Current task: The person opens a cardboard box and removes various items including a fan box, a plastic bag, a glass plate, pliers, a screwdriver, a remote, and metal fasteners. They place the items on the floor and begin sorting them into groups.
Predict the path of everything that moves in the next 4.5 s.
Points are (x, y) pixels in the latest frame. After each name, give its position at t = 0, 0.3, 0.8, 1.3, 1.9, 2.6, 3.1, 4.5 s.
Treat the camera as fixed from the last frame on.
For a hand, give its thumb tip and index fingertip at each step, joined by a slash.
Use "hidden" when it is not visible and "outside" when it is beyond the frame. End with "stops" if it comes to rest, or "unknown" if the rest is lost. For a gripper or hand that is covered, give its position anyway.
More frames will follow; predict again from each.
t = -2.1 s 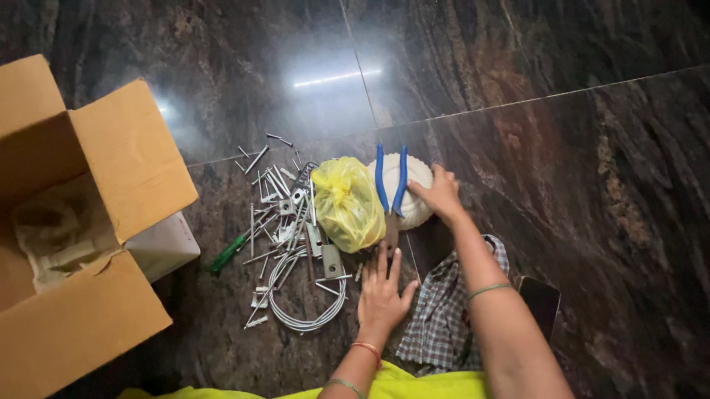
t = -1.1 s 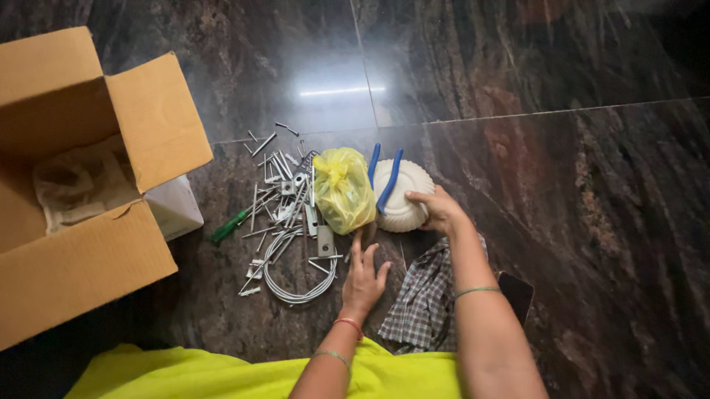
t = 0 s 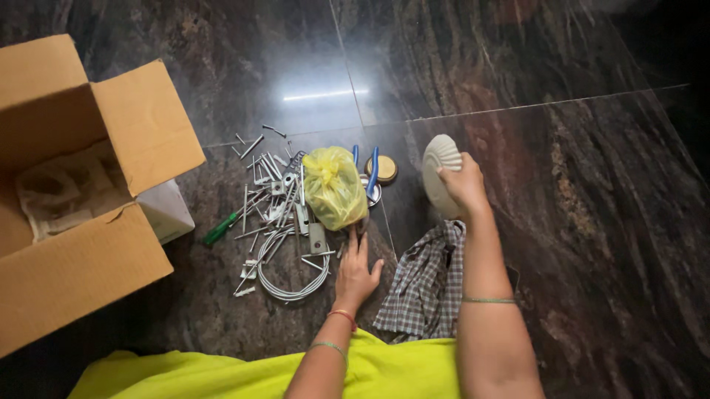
silver paper plate with white underside: (442, 175) (427, 193) (429, 206) (414, 209) (413, 222) (433, 214) stops
checkered cloth: (424, 286) (424, 286) (424, 286) (424, 286) (435, 311) (429, 298) (429, 298) (454, 298)
small black tape roll: hidden hidden hidden (450, 191) (450, 191) (469, 200) (453, 200) (445, 202)
left hand: (382, 263)/(363, 233) (382, 263)/(364, 232) (381, 263)/(367, 235) (382, 264)/(364, 232) (408, 251)/(389, 227) (423, 249)/(404, 224) (424, 244)/(410, 230) (439, 296)/(429, 283)
right hand: (439, 170)/(451, 162) (399, 207)/(407, 181) (422, 207)/(433, 193) (436, 217)/(447, 202) (443, 292)/(437, 285) (464, 212)/(470, 201) (448, 215)/(455, 203) (446, 315)/(438, 284)

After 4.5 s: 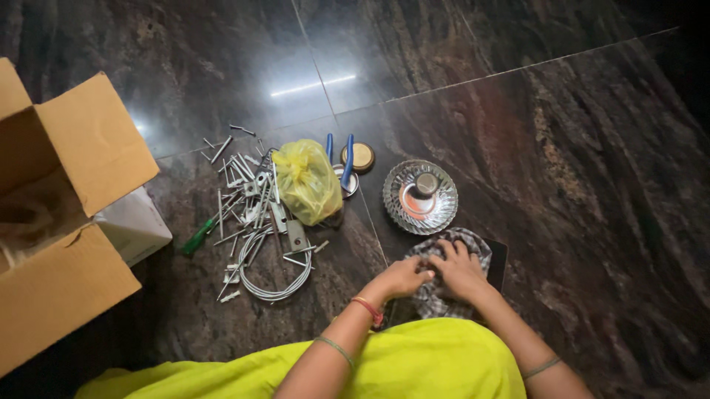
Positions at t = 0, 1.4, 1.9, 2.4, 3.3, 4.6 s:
knotted yellow plastic bag: (307, 182) (307, 182) (307, 182) (307, 182) (307, 182) (289, 192)
checkered cloth: (446, 275) (504, 269) stops
coil of white wire: (275, 263) (275, 263) (275, 263) (275, 263) (275, 263) (253, 270)
flat grey metal bracket: (296, 235) (296, 235) (296, 235) (296, 235) (289, 234) (264, 272)
left hand: (433, 275)/(424, 263) (268, 294)/(268, 290) (292, 364)/(296, 357) (230, 293)/(229, 287) (217, 275)/(218, 278) (233, 275)/(212, 256)
right hand: (443, 293)/(432, 262) (315, 299)/(317, 288) (324, 332)/(316, 330) (319, 243)/(336, 237) (298, 230)/(308, 227) (316, 224)/(322, 190)

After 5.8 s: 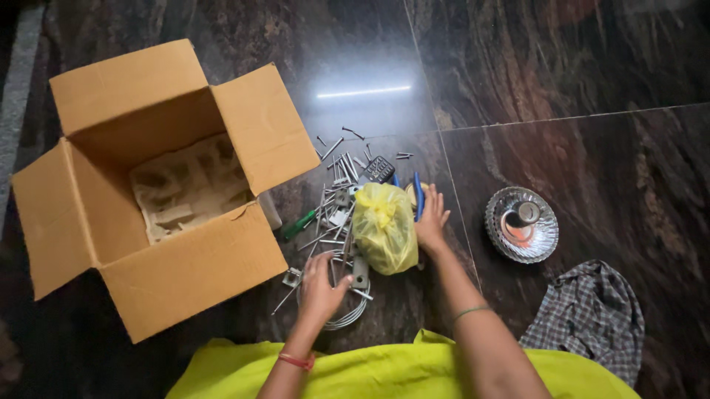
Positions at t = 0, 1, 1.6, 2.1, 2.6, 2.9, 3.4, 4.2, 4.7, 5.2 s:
silver paper plate with white underside: (521, 225) (521, 225) (521, 225) (527, 219) (538, 235) (535, 243) stops
blue-handled pliers: (416, 199) (464, 246) (456, 268) stops
knotted yellow plastic bag: (385, 227) (387, 226) (387, 226) (387, 226) (387, 226) (387, 226) (384, 226) (467, 186) (508, 167) (516, 155)
left hand: (349, 279)/(331, 255) (350, 288)/(331, 264) (353, 290)/(336, 266) (356, 290)/(336, 265) (358, 287)/(339, 261) (380, 267)/(360, 240) (380, 235)/(355, 230) (459, 232)/(441, 210) (469, 265)/(450, 245) (460, 265)/(441, 249)
right hand: (398, 216)/(426, 188) (449, 247)/(476, 217) (444, 232)/(466, 235) (489, 228)/(499, 218) (493, 234)/(506, 226) (417, 227)/(420, 214) (392, 252)/(392, 217) (479, 202)/(480, 178) (496, 192)/(509, 182) (481, 186)/(492, 176)

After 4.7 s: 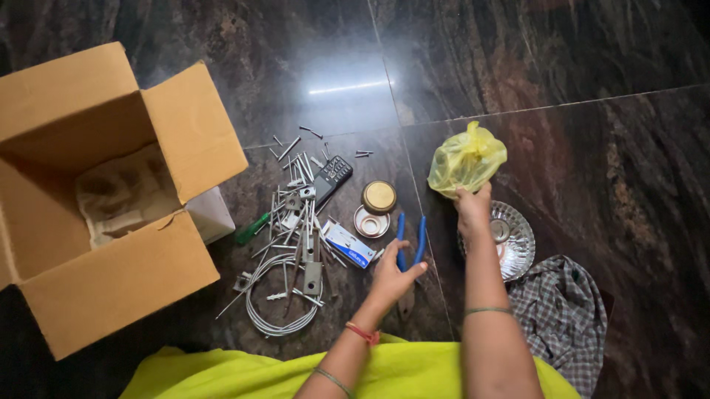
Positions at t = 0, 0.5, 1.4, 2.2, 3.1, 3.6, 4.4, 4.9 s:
gold jar lid: (378, 196) (378, 196) (372, 196) (374, 199) (398, 198) (391, 204) (374, 227) (385, 216)
small beige tape roll: (369, 225) (369, 225) (369, 225) (369, 234) (343, 214) stops
left hand: (423, 266)/(405, 246) (415, 266)/(398, 250) (377, 255)/(363, 234) (375, 246)/(367, 233) (373, 243)/(354, 222) (365, 240)/(356, 221) (359, 224)/(353, 220) (361, 218)/(358, 224)
right hand: (457, 188)/(471, 176) (438, 182)/(451, 172) (379, 212)/(381, 187) (375, 220)/(379, 191) (410, 191)/(413, 184) (403, 197)/(404, 189) (385, 219)/(384, 211) (398, 203)/(395, 201)

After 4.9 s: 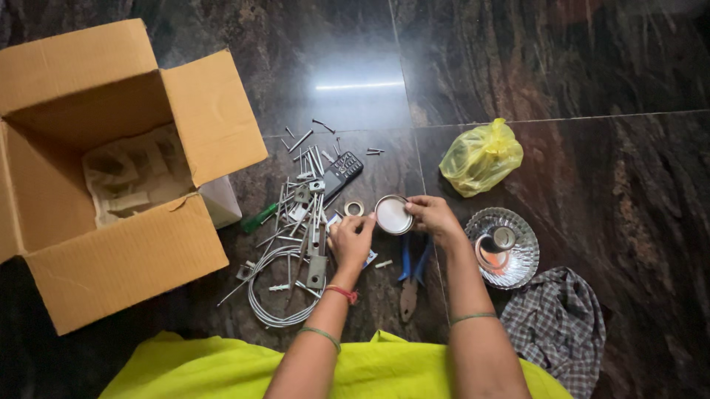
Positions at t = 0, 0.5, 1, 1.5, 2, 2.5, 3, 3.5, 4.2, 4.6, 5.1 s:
gold jar lid: (394, 217) (399, 217) (485, 238) (519, 261) (513, 258) (511, 257) (511, 254) hidden hidden hidden (513, 256)
silver jar lid with white inside: (393, 214) (398, 213) (485, 236) (519, 259) (512, 255) (510, 255) (511, 252) (510, 257) (505, 257) (508, 256) (513, 254)
left hand: (373, 217)/(368, 223) (384, 220)/(377, 217) (459, 250)/(455, 237) (467, 282)/(458, 254) (476, 283)/(462, 249) (469, 260)/(463, 232) (471, 264)/(470, 235) (473, 263)/(470, 237) (473, 269)/(465, 242) (408, 255)/(398, 227) (296, 271)/(285, 246)
right hand: (409, 205)/(406, 203) (410, 208)/(410, 201) (500, 231)/(496, 221) (538, 259)/(540, 251) (519, 254)/(531, 243) (532, 250)/(528, 245) (532, 249)/(531, 241) (492, 256)/(499, 224) (496, 245)/(511, 216) (489, 234)/(496, 210) (385, 244)/(386, 221)

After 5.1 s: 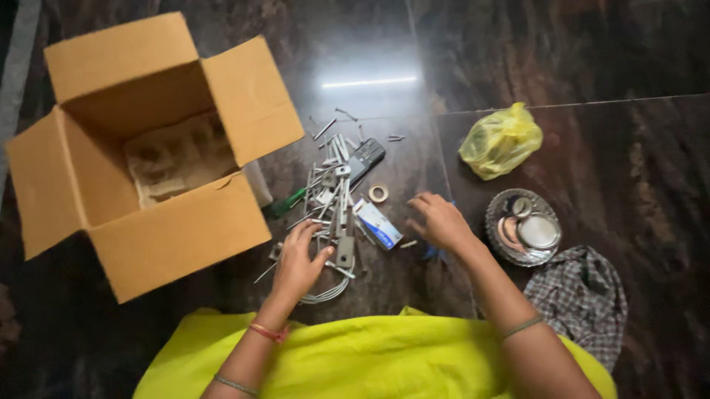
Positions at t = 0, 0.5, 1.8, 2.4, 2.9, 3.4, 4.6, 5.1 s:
blue-handled pliers: (435, 249) (435, 249) (435, 249) (435, 249) (435, 249) (426, 240) (409, 209) (409, 203)
green-handled screwdriver: (288, 203) (288, 203) (298, 201) (305, 203) (284, 201) stops
small blue and white box: (377, 225) (369, 213) (385, 218) (400, 220) (399, 217) (399, 217) (394, 212) (397, 219)
flat grey metal bracket: (345, 252) (345, 252) (345, 252) (352, 241) (366, 240) stops
left hand: (330, 247)/(318, 225) (304, 233)/(292, 215) (295, 209)/(293, 203) (322, 229)/(318, 208) (325, 226)/(310, 206) (339, 232)/(327, 208) stops
right hand: (410, 223)/(411, 202) (374, 229)/(375, 199) (340, 241)/(331, 216) (356, 236)/(347, 213) (402, 206)/(398, 197) (419, 223)/(453, 199) (394, 218)/(403, 203) (392, 225)/(410, 205)

